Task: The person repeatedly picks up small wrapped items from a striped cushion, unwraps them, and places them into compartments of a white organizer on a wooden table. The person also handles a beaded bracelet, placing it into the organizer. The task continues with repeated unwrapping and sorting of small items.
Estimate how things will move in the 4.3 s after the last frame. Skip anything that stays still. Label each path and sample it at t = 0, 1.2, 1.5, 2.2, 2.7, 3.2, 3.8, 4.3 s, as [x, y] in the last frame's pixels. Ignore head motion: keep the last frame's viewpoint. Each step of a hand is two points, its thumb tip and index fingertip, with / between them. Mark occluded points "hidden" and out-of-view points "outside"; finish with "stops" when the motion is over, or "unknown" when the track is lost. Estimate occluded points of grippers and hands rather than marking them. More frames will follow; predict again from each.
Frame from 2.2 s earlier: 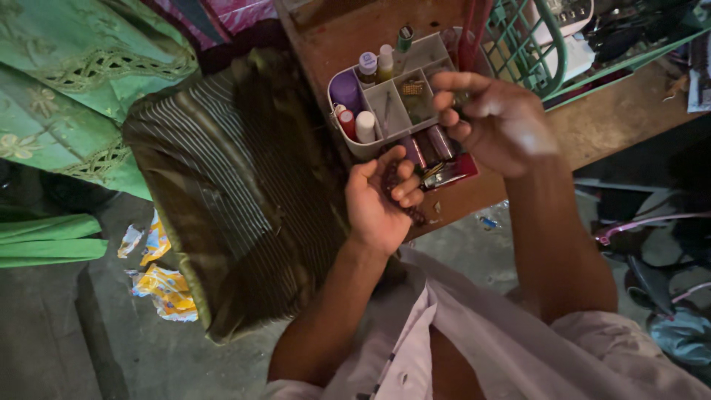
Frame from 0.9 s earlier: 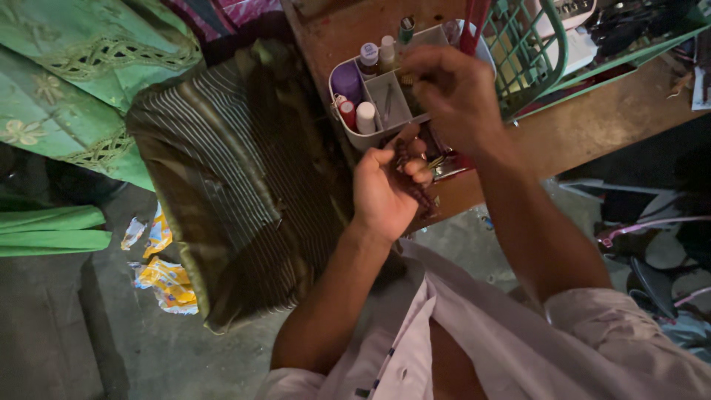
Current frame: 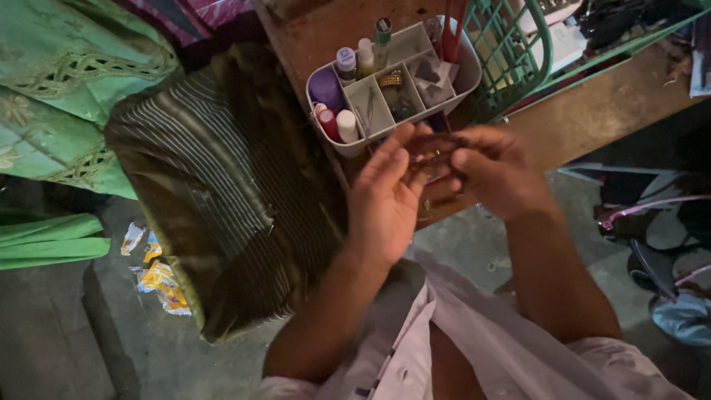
dark red beaded bracelet: [435, 151] [464, 99] [463, 96] [468, 96] [478, 103] [462, 106] [465, 106] [467, 110]
left hand: [398, 153]/[408, 126] [377, 98]/[383, 70] [370, 78]/[379, 52] [411, 146]/[412, 147] [413, 109]/[408, 106] [374, 116]/[372, 100] [383, 100]/[394, 92] [417, 17]/outside
right hand: [458, 157]/[448, 145] [472, 116]/[463, 109] [469, 114]/[461, 105] [479, 115]/[471, 108] [489, 120]/[483, 114] [480, 121]/[473, 115] [477, 122]/[472, 115] [478, 129]/[473, 119]

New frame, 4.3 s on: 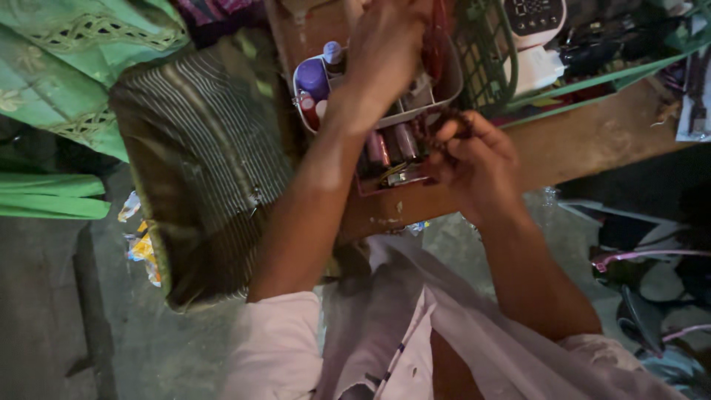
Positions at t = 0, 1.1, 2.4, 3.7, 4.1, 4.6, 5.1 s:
dark red beaded bracelet: [447, 126] [424, 138] [377, 202] [283, 214] [296, 216] [345, 209] [435, 180]
small silver clip: [256, 198] [256, 198] [256, 198] [280, 181] [254, 193] [247, 151] [392, 87]
left hand: [416, 32]/[431, 12] [407, 85]/[416, 49] [384, 220]/[386, 205] [287, 194]/[287, 198] [246, 198]/[247, 186] [246, 159]/[240, 136] [407, 94]/[407, 62]
right hand: [455, 146]/[450, 135] [429, 153]/[422, 144] [392, 205]/[383, 192] [297, 199]/[292, 202] [311, 200]/[307, 204] [364, 192]/[360, 194] [467, 162]/[452, 167]

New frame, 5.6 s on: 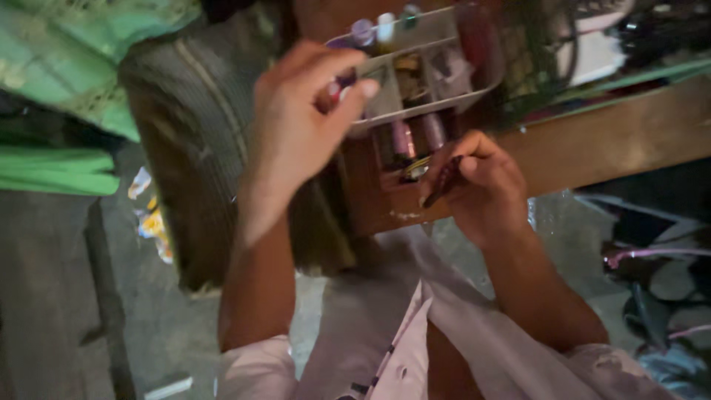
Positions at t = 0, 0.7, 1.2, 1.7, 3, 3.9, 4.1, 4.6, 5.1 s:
dark red beaded bracelet: [444, 180] [323, 204] [291, 200] hidden [294, 165] [308, 168] [314, 174] hidden hidden
left hand: [372, 89]/[360, 61] [254, 193]/[255, 193] [267, 192]/[266, 186] [258, 190]/[259, 185] [269, 187]/[272, 189] [279, 203]/[275, 202] [266, 195]/[263, 188] [262, 188]/[263, 184] [248, 170]/[249, 164]
right hand: [472, 162]/[460, 161] [336, 192]/[333, 195] [300, 185]/[297, 186] [262, 192]/[266, 189] [290, 142]/[288, 141] [306, 145]/[304, 150] [311, 148]/[308, 156] [271, 204]/[274, 209] [271, 219]/[277, 220]

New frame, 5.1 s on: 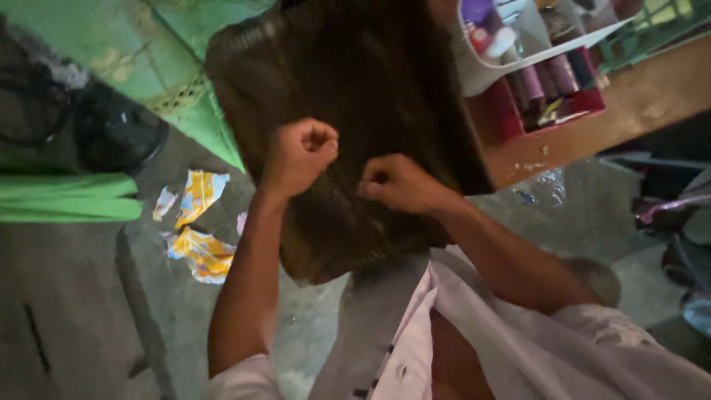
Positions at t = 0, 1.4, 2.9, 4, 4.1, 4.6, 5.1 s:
dark red beaded bracelet: hidden [607, 89] [585, 84] [601, 91] [601, 89] [622, 86] [599, 99]
left hand: [335, 144]/[334, 138] outside [588, 67]/[585, 51] [600, 108]/[615, 62] [600, 107]/[608, 73] [617, 96]/[614, 68] [603, 92]/[592, 77]
right hand: [363, 191]/[368, 192] [619, 45]/[617, 56] [606, 100]/[594, 80] [609, 100]/[604, 81] [611, 101]/[601, 83] [639, 85]/[629, 80] [631, 103]/[606, 103]

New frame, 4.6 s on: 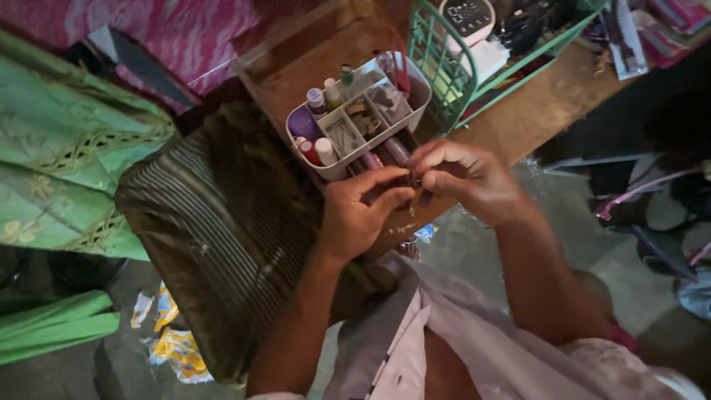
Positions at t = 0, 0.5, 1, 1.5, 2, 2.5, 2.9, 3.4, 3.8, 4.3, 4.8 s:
dark red beaded bracelet: [413, 181] [414, 186] [411, 201] [425, 146] [405, 156] [403, 139] [399, 174] [391, 184] [391, 186] [396, 183] [389, 178]
left hand: [408, 191]/[402, 170] [408, 184]/[404, 169] [404, 203]/[405, 174] [423, 166]/[418, 121] [402, 173]/[397, 146] [393, 159]/[388, 129] [387, 194]/[389, 179] [383, 206]/[382, 186] [387, 207]/[376, 197] [388, 208]/[384, 186] [379, 213]/[365, 192]
right hand: [426, 177]/[420, 174] [438, 184]/[425, 185] [435, 201]/[437, 188] [440, 146]/[434, 132] [421, 157]/[412, 148] [419, 137]/[411, 126] [416, 176]/[410, 165] [409, 185]/[400, 175] [417, 183]/[403, 178] [418, 181]/[406, 175] [432, 196]/[424, 157]

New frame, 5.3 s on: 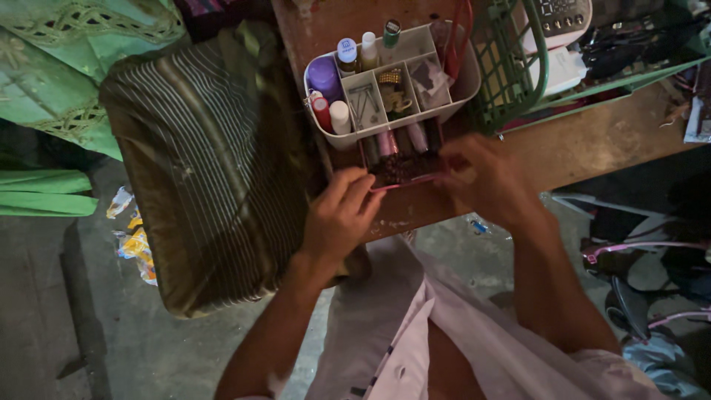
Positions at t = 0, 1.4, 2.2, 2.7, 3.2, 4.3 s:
red organizer drawer: [402, 156] [396, 143] [395, 136] [395, 139] hidden [404, 153]
left hand: [381, 192]/[370, 177] [371, 166]/[299, 116] [373, 157]/[297, 72] [369, 149]/[307, 90] [372, 150]/[306, 87] [500, 136]/[489, 128]
right hand: [440, 181]/[447, 153] [421, 146]/[461, 94] [422, 139]/[462, 94] [421, 133]/[474, 88] [425, 135]/[459, 103] [610, 113]/[620, 89]

